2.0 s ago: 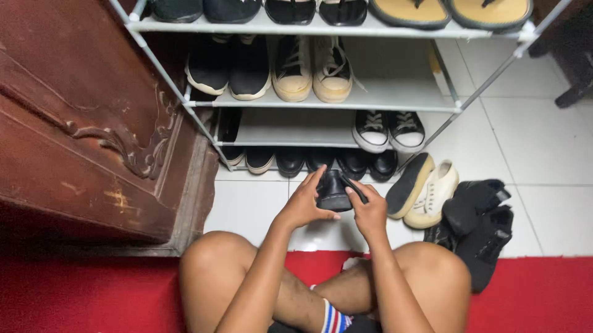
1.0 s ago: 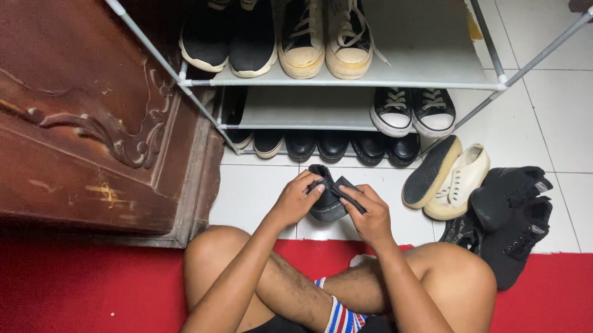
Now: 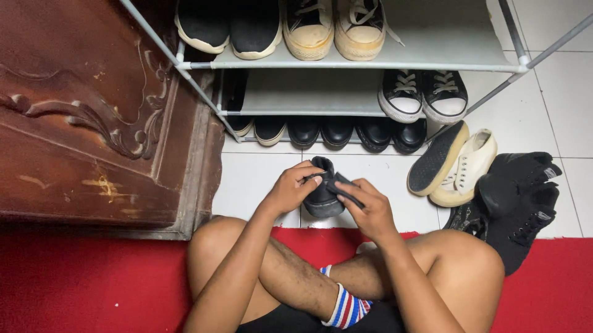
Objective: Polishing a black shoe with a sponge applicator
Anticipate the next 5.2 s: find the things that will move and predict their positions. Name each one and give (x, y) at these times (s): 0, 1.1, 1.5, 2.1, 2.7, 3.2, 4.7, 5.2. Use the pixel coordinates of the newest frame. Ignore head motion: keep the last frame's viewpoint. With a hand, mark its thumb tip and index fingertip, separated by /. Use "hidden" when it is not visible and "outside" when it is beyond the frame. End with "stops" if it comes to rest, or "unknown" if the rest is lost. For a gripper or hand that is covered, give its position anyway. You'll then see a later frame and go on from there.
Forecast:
black leather shoe: (322, 189) (319, 187) (322, 187) (329, 178) (333, 175) (335, 174) (333, 174) (329, 169)
black sponge applicator: (344, 189) (345, 182) (343, 182) (357, 192) (345, 188) (350, 175) (340, 194) (335, 187)
left hand: (320, 180)/(327, 176) (317, 176)/(324, 172) (319, 178)/(325, 174) (319, 175)/(321, 169) (323, 171)/(323, 164) (329, 174)/(329, 163) (321, 169)/(324, 159) (316, 165)/(317, 154)
right hand: (340, 198)/(335, 186) (338, 184)/(335, 176) (339, 188)/(335, 176) (352, 194)/(349, 182) (343, 192)/(340, 180) (347, 179)/(346, 169) (341, 205)/(336, 193) (338, 196)/(331, 183)

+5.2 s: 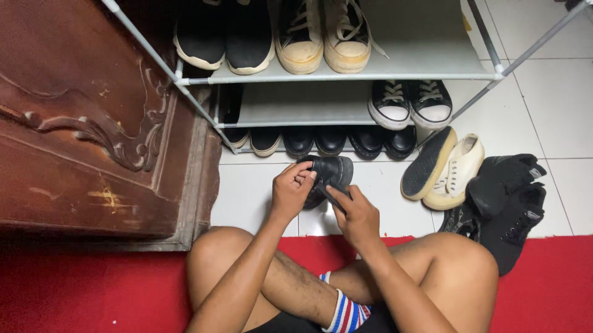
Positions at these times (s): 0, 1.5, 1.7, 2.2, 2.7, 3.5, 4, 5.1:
black leather shoe: (325, 177) (328, 177) (329, 175) (325, 174) (330, 189) (328, 198) (328, 195) (326, 175)
black sponge applicator: (332, 194) (337, 192) (334, 195) (334, 202) (360, 189) (355, 194) (351, 193) (352, 184)
left hand: (312, 173)/(313, 163) (317, 175)/(316, 166) (316, 173)/(315, 164) (311, 172)/(310, 163) (323, 184)/(328, 175) (319, 186)/(327, 180) (321, 182)/(327, 176) (325, 195)/(327, 178)
right hand: (334, 203)/(328, 191) (335, 196)/(332, 185) (333, 200)/(329, 190) (332, 207)/(327, 198) (355, 196)/(351, 185) (349, 201)/(345, 189) (346, 199)/(343, 188) (349, 183)/(347, 176)

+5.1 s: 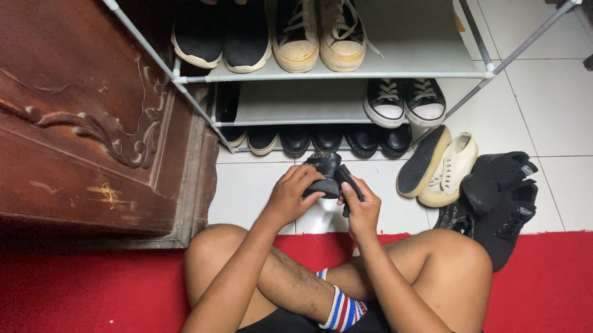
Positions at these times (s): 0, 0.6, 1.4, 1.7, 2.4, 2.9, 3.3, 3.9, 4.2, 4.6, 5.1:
black sponge applicator: (348, 183) (352, 181) (350, 175) (344, 183) (341, 192) (337, 189) (334, 175) (337, 178) (333, 192) (338, 180) (345, 170)
left hand: (322, 195)/(323, 178) (312, 185)/(311, 170) (312, 184)/(313, 169) (310, 183)/(311, 168) (301, 179)/(304, 164) (321, 186)/(308, 156) (325, 193)/(306, 163) (323, 187)/(300, 158) (317, 184)/(298, 157) (322, 192)/(317, 162) (313, 195)/(319, 162)
right hand: (345, 182)/(344, 175) (347, 183)/(349, 173) (346, 179)/(344, 167) (338, 184)/(336, 172) (337, 197)/(335, 185) (332, 193)/(330, 180) (331, 178)/(329, 166) (335, 180)/(333, 167) (332, 195)/(329, 184) (341, 192)/(334, 177) (344, 177)/(338, 170)

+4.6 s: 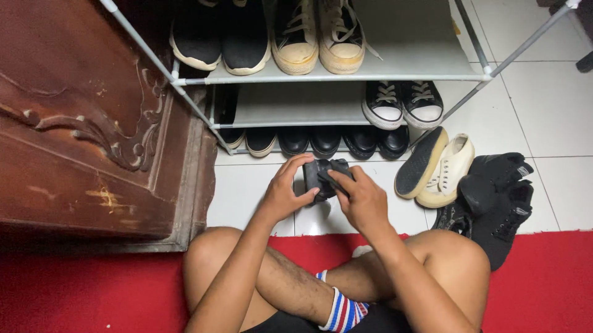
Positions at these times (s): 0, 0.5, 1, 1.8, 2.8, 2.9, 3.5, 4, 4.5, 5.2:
black leather shoe: (322, 179) (322, 184) (315, 182) (306, 175) (304, 176) (302, 176) (296, 177) (295, 179) stops
black sponge applicator: (335, 179) (341, 169) (330, 182) (332, 180) (319, 176) (322, 176) (323, 181) (320, 184) (314, 185) (332, 193)
left hand: (318, 191)/(313, 160) (309, 194)/(315, 161) (302, 178)/(311, 158) (307, 193)/(296, 149) (300, 200)/(297, 149) (297, 199)/(294, 149) (293, 200)/(288, 149) (291, 202)/(285, 152) (283, 205)/(274, 153) (281, 202)/(272, 152)
right hand: (337, 191)/(330, 176) (340, 175)/(334, 168) (325, 187)/(321, 174) (327, 184)/(325, 174) (315, 177)/(313, 165) (317, 179)/(317, 167) (317, 183)/(316, 172) (314, 187)/(314, 175) (307, 187)/(306, 176) (327, 194)/(327, 188)

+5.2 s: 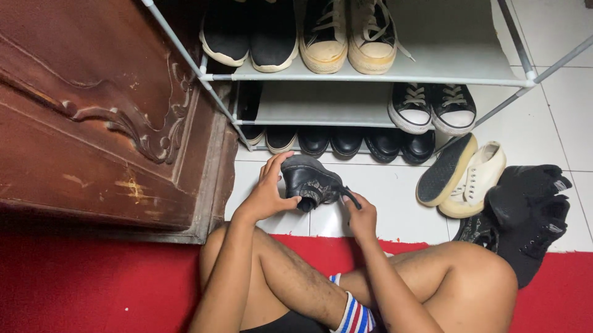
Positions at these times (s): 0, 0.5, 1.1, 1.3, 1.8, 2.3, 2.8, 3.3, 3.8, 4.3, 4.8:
black leather shoe: (310, 182) (309, 183) (318, 181) (316, 180) (316, 181) (305, 181) (334, 186) (334, 190) stops
black sponge applicator: (350, 197) (333, 183) (331, 182) (343, 180) (350, 184) (360, 192) (401, 195) (373, 202) (379, 200) stops
left hand: (299, 204)/(293, 153) (307, 206)/(300, 155) (320, 205)/(311, 152) (316, 203)/(305, 153) (312, 201)/(304, 152) (297, 188)/(281, 152) (299, 168)/(289, 169) (299, 181)/(289, 190) (293, 186)/(289, 183) (297, 171)/(300, 167) (312, 182)/(291, 193)
right hand: (346, 198)/(346, 191) (326, 185)/(326, 175) (325, 184)/(325, 170) (335, 182)/(335, 171) (344, 186)/(346, 176) (355, 194)/(356, 188) (394, 195)/(396, 190) (368, 203)/(370, 196) (373, 199)/(374, 194) stops

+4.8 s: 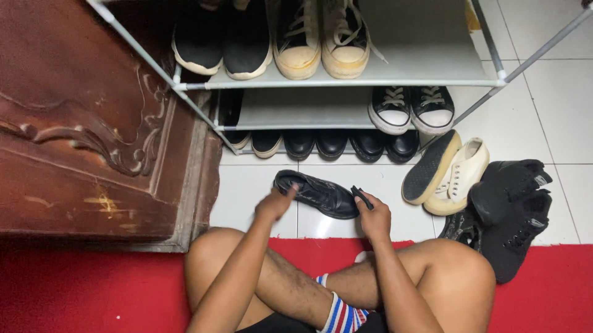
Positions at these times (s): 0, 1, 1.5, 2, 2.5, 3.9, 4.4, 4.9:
black leather shoe: (317, 194) (308, 196) (308, 192) (307, 191) (309, 185) (330, 118) stops
black sponge applicator: (361, 197) (361, 201) (361, 201) (363, 198) (370, 190) (494, 226) (513, 231) (511, 255)
left hand: (297, 184)/(278, 196) (295, 199)/(294, 188) (329, 206)/(291, 202) (319, 198)/(304, 202) (308, 202)/(302, 199) (354, 174)/(347, 150) (426, 220)/(429, 215) (455, 244)/(437, 235)
right hand: (358, 199)/(360, 194) (358, 202)/(359, 197) (357, 202)/(359, 197) (359, 200)/(361, 193) (365, 190)/(367, 181) (484, 219)/(493, 208) (509, 224)/(511, 218) (507, 256)/(505, 246)

